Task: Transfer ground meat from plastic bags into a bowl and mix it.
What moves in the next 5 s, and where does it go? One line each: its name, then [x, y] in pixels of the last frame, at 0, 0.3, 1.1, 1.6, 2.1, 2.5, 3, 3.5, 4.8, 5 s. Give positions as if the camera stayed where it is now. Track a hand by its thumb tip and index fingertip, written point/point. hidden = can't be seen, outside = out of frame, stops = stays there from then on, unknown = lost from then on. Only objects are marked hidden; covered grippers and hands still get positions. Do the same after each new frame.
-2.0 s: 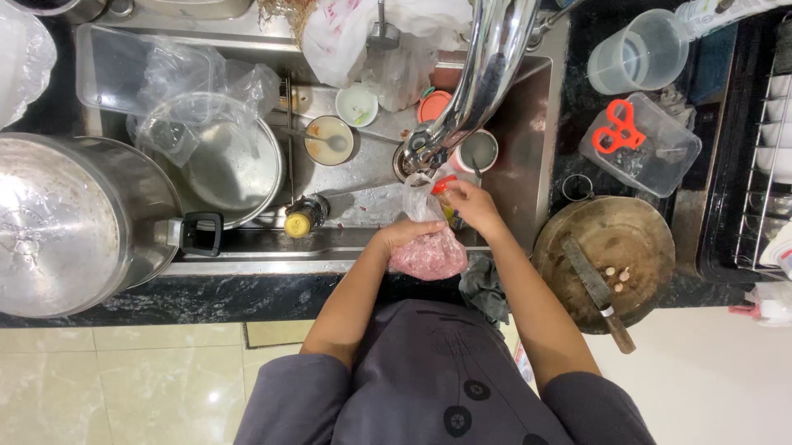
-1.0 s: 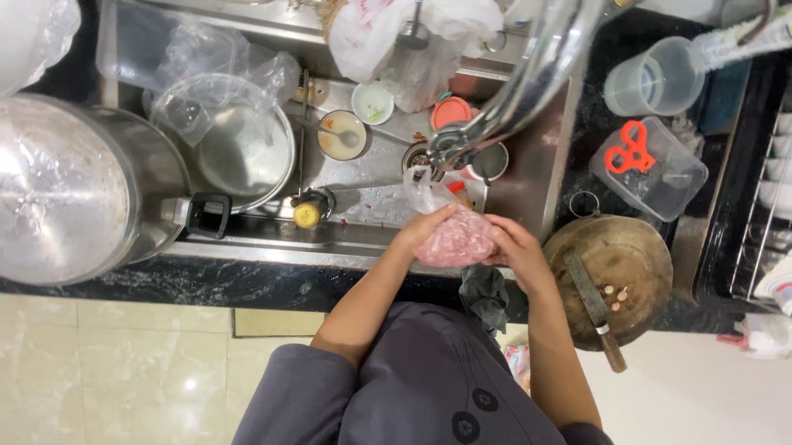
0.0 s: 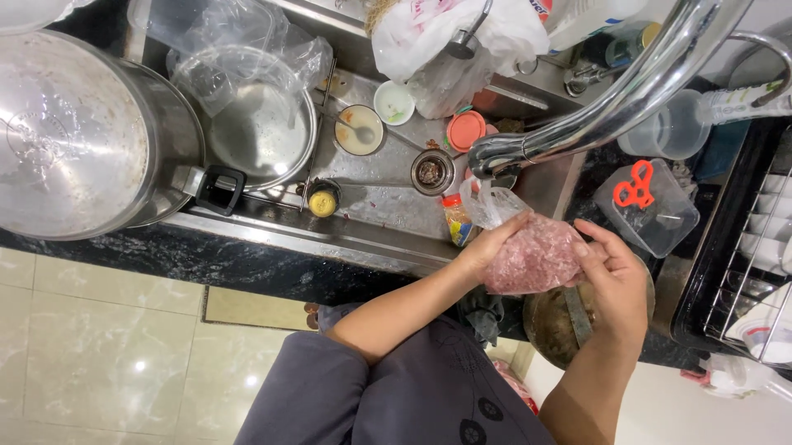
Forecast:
right hand: [579, 247]/[579, 225] [580, 243]/[582, 221] [573, 241]/[574, 220] [573, 242]/[574, 220] [573, 243]/[573, 220] [572, 244]/[574, 221] [571, 243]/[572, 220] [567, 243]/[567, 221] [559, 243]/[557, 225] [558, 243]/[557, 224]

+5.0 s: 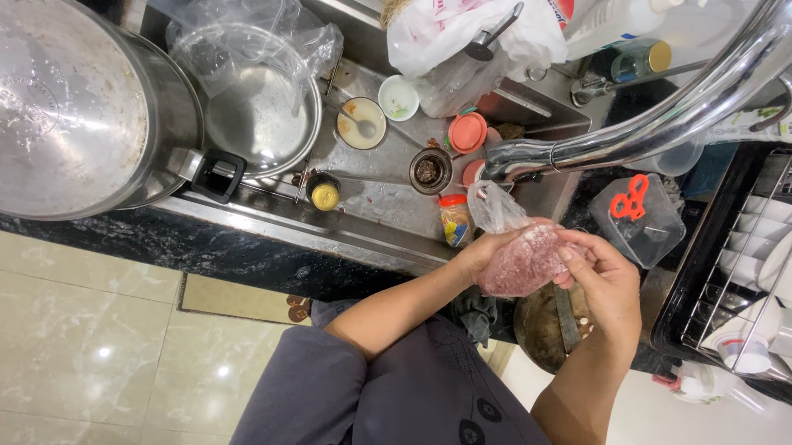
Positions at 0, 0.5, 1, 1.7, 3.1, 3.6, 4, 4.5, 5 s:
clear plastic bag of ground meat: [522, 256] [523, 255] [524, 254] [523, 254] [503, 243] [488, 252] [499, 235] [536, 249] [546, 221]
left hand: [525, 227]/[550, 225] [525, 227]/[552, 223] [526, 222]/[556, 225] [523, 224]/[554, 224] [501, 218]/[521, 224] [498, 224]/[512, 228] [524, 264]/[528, 267] [533, 286]/[538, 264] [522, 208]/[530, 200]
right hand: [563, 252]/[563, 233] [565, 252]/[564, 232] [567, 253]/[569, 231] [564, 258]/[567, 232] [542, 250]/[548, 229] [520, 262]/[522, 251] [528, 270]/[529, 253] [555, 253]/[554, 247] [558, 234]/[563, 229]

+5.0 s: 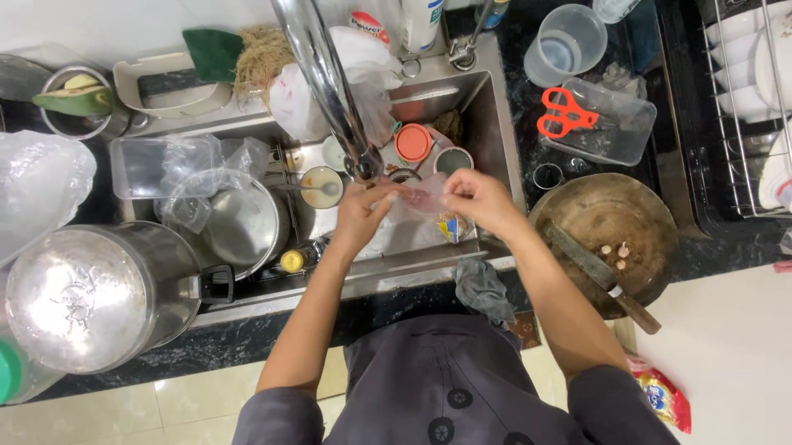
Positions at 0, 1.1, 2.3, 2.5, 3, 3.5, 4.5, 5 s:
clear plastic bag of ground meat: [424, 198] [408, 220] [432, 262] [428, 268] [443, 256] [462, 243] [461, 235] [456, 236]
left hand: [393, 200]/[400, 190] [417, 225]/[415, 203] [447, 259]/[457, 256] [439, 255]/[451, 258] [435, 231]/[454, 232] [445, 215]/[463, 209] [438, 204]/[458, 198] [431, 205]/[455, 199]
right hand: [444, 202]/[447, 195] [417, 219]/[414, 202] [429, 173]/[425, 161] [433, 191]/[426, 163] [479, 228]/[463, 227] [486, 232]/[485, 205] [480, 226]/[483, 190] [475, 226]/[476, 190]

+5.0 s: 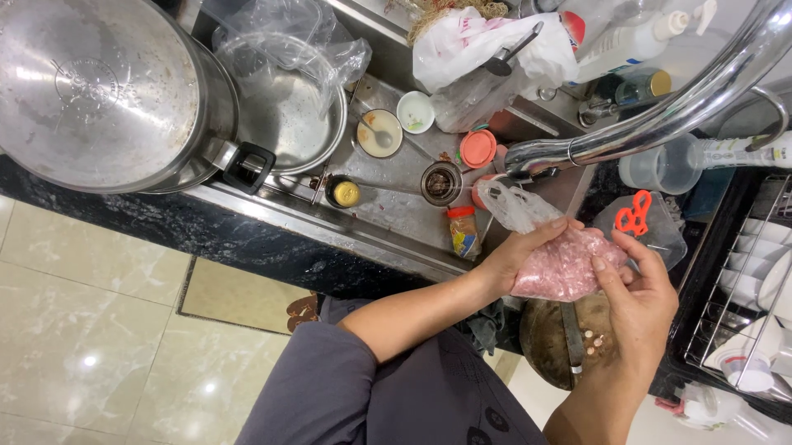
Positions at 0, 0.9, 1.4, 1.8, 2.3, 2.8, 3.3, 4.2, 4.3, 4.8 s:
clear plastic bag of ground meat: [562, 260] [542, 243] [531, 245] [530, 244] [530, 241] [520, 246] [517, 236] [514, 245] [515, 247] [522, 252]
left hand: [558, 220]/[578, 228] [537, 210]/[557, 216] [528, 215]/[542, 220] [525, 213]/[540, 217] [527, 205]/[551, 211] [528, 212]/[548, 219] [544, 239]/[562, 243] [516, 204]/[535, 212] [518, 209]/[534, 218] [519, 224]/[535, 236]
right hand: [595, 263]/[617, 235] [578, 252]/[594, 225] [582, 254]/[578, 237] [547, 267]/[549, 260] [546, 270]/[559, 255] [578, 261]/[568, 253] [562, 260]/[559, 253] [563, 261]/[564, 254] [565, 255]/[565, 249] [576, 245]/[583, 237]

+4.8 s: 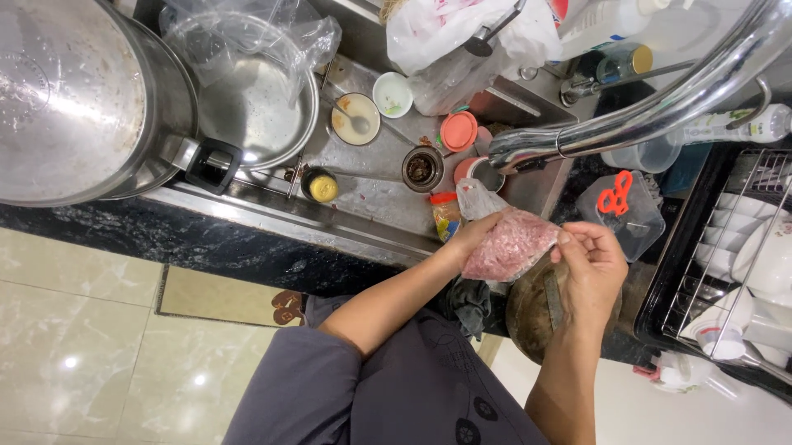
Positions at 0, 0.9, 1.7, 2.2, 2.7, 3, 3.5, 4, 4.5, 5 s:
clear plastic bag of ground meat: [507, 241] [497, 234] [504, 232] [517, 230] [521, 216] [507, 200] [493, 189] stops
left hand: [504, 210]/[520, 222] [491, 210]/[512, 216] [493, 210]/[513, 218] [507, 205]/[537, 209] [503, 192]/[529, 196] [499, 166]/[528, 175] [481, 168]/[503, 169] stops
right hand: [563, 235]/[571, 226] [510, 251]/[507, 261] [524, 249]/[523, 253] [540, 243]/[540, 246] [545, 228]/[545, 232] [534, 200]/[535, 205] [520, 190]/[515, 193] [518, 192]/[513, 196] [522, 192]/[519, 193] [526, 193]/[523, 193]

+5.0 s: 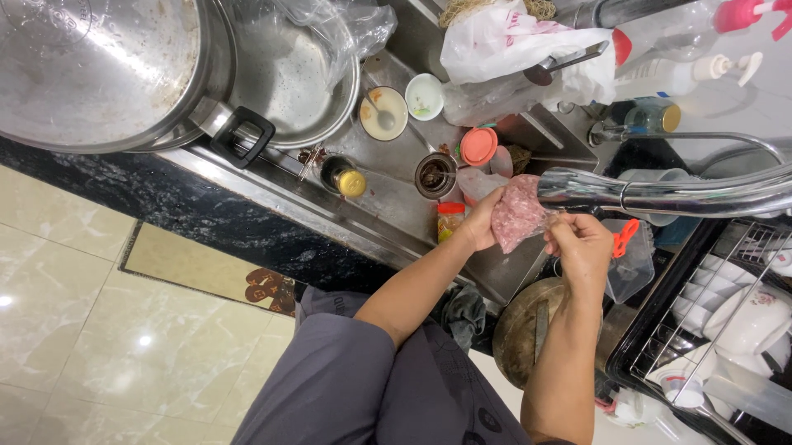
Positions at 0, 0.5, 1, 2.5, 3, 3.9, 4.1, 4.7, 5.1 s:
clear plastic bag of ground meat: [519, 213] [519, 212] [506, 220] [412, 255] [406, 253] [400, 249] [403, 250] [403, 249] [412, 256]
left hand: [503, 187]/[525, 191] [506, 187]/[526, 190] [503, 186]/[525, 182] [436, 249]/[437, 242] [421, 247]/[396, 225] [405, 223]/[394, 201] [406, 225]/[401, 200] [400, 210]/[396, 193] [402, 206]/[408, 198]
right hand: [554, 221]/[551, 220] [555, 222]/[553, 221] [528, 248]/[524, 253] [452, 274]/[461, 266] [440, 248]/[444, 242] [434, 256]/[441, 241] [438, 258]/[444, 236] [434, 252]/[437, 232] [449, 258]/[453, 235]

